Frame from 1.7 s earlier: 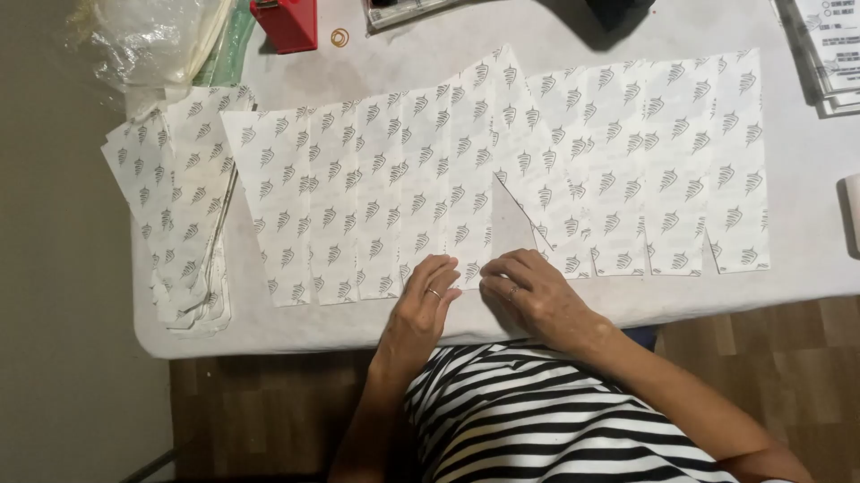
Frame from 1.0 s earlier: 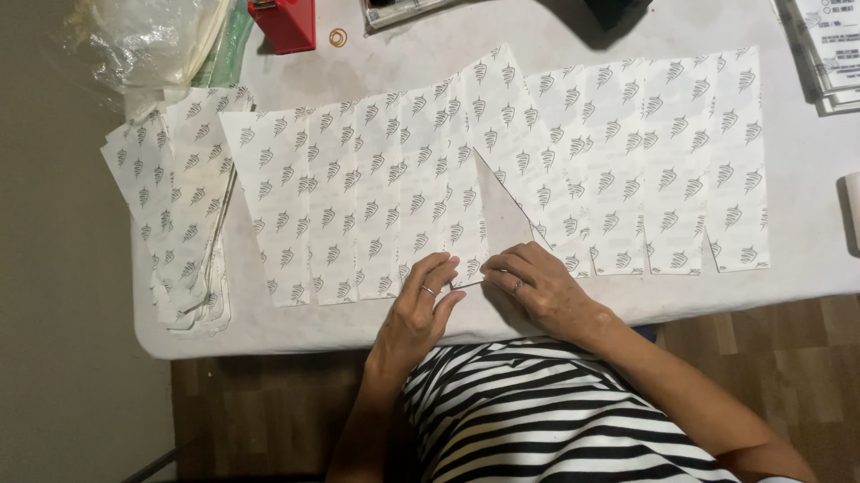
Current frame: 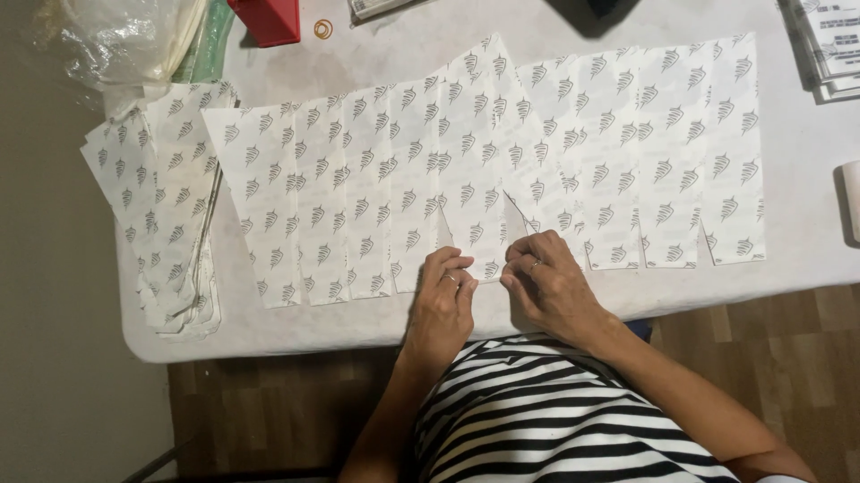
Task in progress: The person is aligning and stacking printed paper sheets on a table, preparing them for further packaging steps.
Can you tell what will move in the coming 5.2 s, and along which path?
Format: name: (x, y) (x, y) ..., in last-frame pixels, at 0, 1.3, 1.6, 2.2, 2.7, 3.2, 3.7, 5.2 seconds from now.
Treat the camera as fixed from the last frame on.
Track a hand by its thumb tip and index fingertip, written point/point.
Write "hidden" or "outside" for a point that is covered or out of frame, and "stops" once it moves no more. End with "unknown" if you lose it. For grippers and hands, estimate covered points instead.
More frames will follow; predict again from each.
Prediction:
left hand: (473, 277)/(469, 287) (472, 276)/(466, 271) (462, 282)/(466, 276) (403, 296)/(399, 285) (401, 294)/(398, 284) (401, 292)/(398, 287) (410, 285)/(409, 284) (413, 279)/(401, 275)
right hand: (502, 272)/(510, 276) (487, 271)/(501, 266) (503, 271)/(507, 268) (424, 287)/(420, 283) (429, 286)/(423, 285) (428, 286)/(425, 286) (441, 278)/(442, 280) (442, 273)/(439, 271)

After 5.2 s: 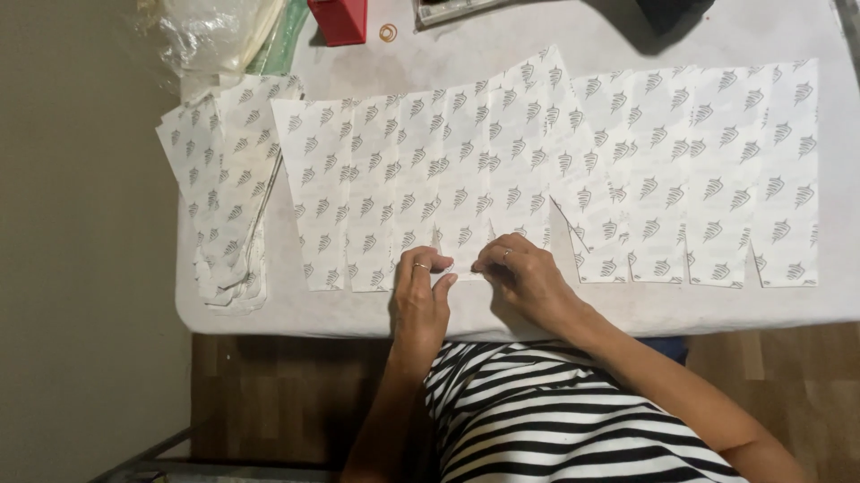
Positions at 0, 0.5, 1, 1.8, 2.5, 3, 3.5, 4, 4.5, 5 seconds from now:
printed white paper sleeve: (465, 178) (464, 181) (463, 183) (463, 184) (485, 161) stops
left hand: (456, 275)/(445, 270) (449, 276)/(445, 271) (444, 273)/(444, 272) (412, 281)/(415, 280) (401, 289)/(401, 277) (426, 277)/(426, 262) (414, 275)/(407, 263) (431, 282)/(427, 277) (434, 282)/(434, 281) (436, 276)/(430, 284)
right hand: (483, 272)/(481, 270) (485, 270)/(482, 269) (483, 274)/(481, 270) (494, 269)/(477, 270) (517, 248)/(520, 248) (460, 262)/(476, 271) (443, 270)/(430, 265) (466, 273)/(459, 272) (464, 271)/(466, 273) (464, 269)/(471, 271)

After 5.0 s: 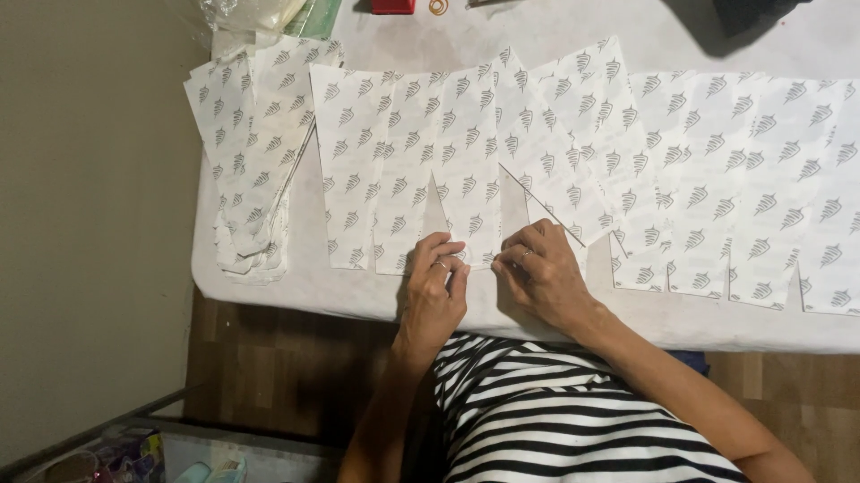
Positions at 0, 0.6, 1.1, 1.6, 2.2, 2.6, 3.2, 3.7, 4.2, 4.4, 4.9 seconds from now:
left hand: (468, 265)/(460, 273) (464, 266)/(457, 270) (488, 263)/(462, 253) (459, 263)/(457, 254) (383, 278)/(378, 269) (385, 272)/(381, 267) (392, 275)/(390, 272) (402, 268)/(401, 273) (405, 265)/(398, 274) (406, 266)/(397, 274) (404, 269)/(390, 263)
right hand: (496, 261)/(502, 264) (486, 260)/(497, 254) (496, 261)/(499, 253) (483, 263)/(495, 253) (407, 277)/(407, 274) (413, 272)/(409, 271) (420, 267)/(419, 269) (434, 259)/(436, 261) (430, 260)/(440, 263) (430, 261)/(440, 263) (417, 263)/(423, 252)

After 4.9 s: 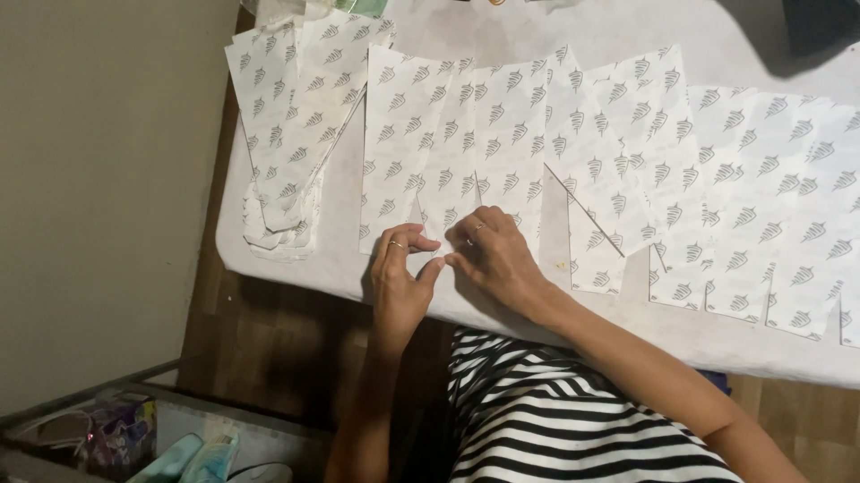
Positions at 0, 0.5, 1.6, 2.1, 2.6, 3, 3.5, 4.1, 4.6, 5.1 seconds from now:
left hand: (441, 260)/(430, 252) (452, 252)/(429, 251) (396, 264)/(382, 236) (387, 256)/(384, 248) (387, 257)/(385, 257) (383, 249)/(382, 249) (386, 248)/(381, 251) (383, 249)/(364, 244) (381, 247)/(360, 238) (382, 250)/(368, 230)
right hand: (453, 255)/(460, 245) (468, 255)/(466, 248) (419, 265)/(410, 258) (415, 260)/(414, 260) (413, 255)/(413, 258) (413, 246)/(417, 252) (412, 248)/(418, 253) (402, 248)/(409, 241) (414, 254)/(416, 241) (421, 240)/(422, 243)

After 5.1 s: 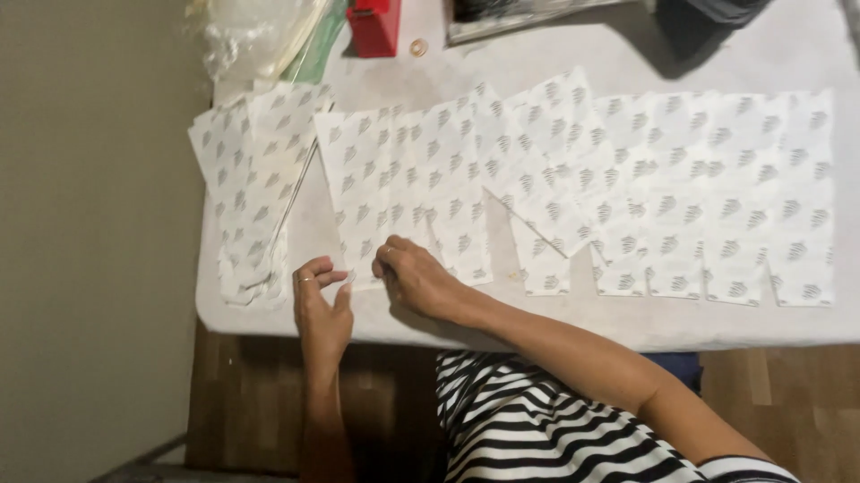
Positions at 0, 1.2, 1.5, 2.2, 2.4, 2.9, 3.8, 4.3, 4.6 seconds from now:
stack of printed white paper sleeves: (705, 196) (544, 175) (573, 186) (569, 183) (569, 183) (569, 183) (569, 183) (569, 180) (555, 177)
left hand: (347, 287)/(329, 271) (557, 197)/(501, 162) (586, 236)/(539, 181) (686, 386)/(717, 363) (650, 375)/(639, 381) (606, 361)/(616, 370) (638, 364)/(646, 370) (552, 215)/(508, 191) (580, 223)/(528, 193)
right hand: (382, 272)/(382, 275) (618, 187)/(656, 147) (672, 223)/(693, 174) (660, 367)/(670, 377) (657, 374)/(667, 374) (644, 377)/(658, 373) (672, 378)/(680, 393) (592, 201)/(620, 187) (573, 199)/(605, 186)

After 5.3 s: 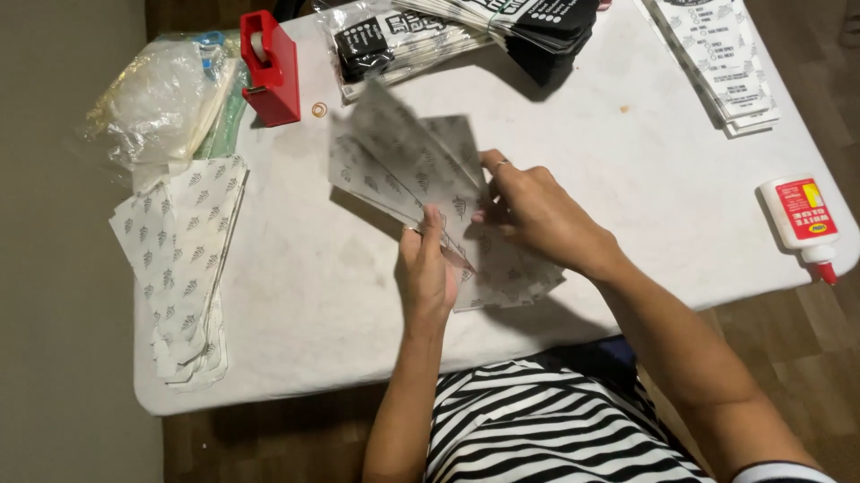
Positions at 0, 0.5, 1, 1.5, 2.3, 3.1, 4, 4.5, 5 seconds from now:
stack of printed white paper sleeves: (441, 199) (437, 186) (488, 169) (447, 210) (448, 227) (519, 239) (529, 243) (531, 251) (533, 252)
left hand: (430, 217)/(431, 220) (454, 209)/(423, 189) (495, 325)/(446, 253) (423, 211)/(428, 210) (428, 228)/(444, 193) (448, 263)/(419, 222) (488, 263)/(454, 216) (489, 264)/(463, 225) (488, 264)/(466, 224)
right hand: (484, 226)/(469, 169) (480, 244)/(487, 196) (516, 220)/(530, 182) (513, 253)/(488, 200) (525, 269)/(531, 268) (601, 233)/(606, 224) (698, 226)/(644, 184) (650, 230)/(650, 223) (662, 229)/(665, 224)

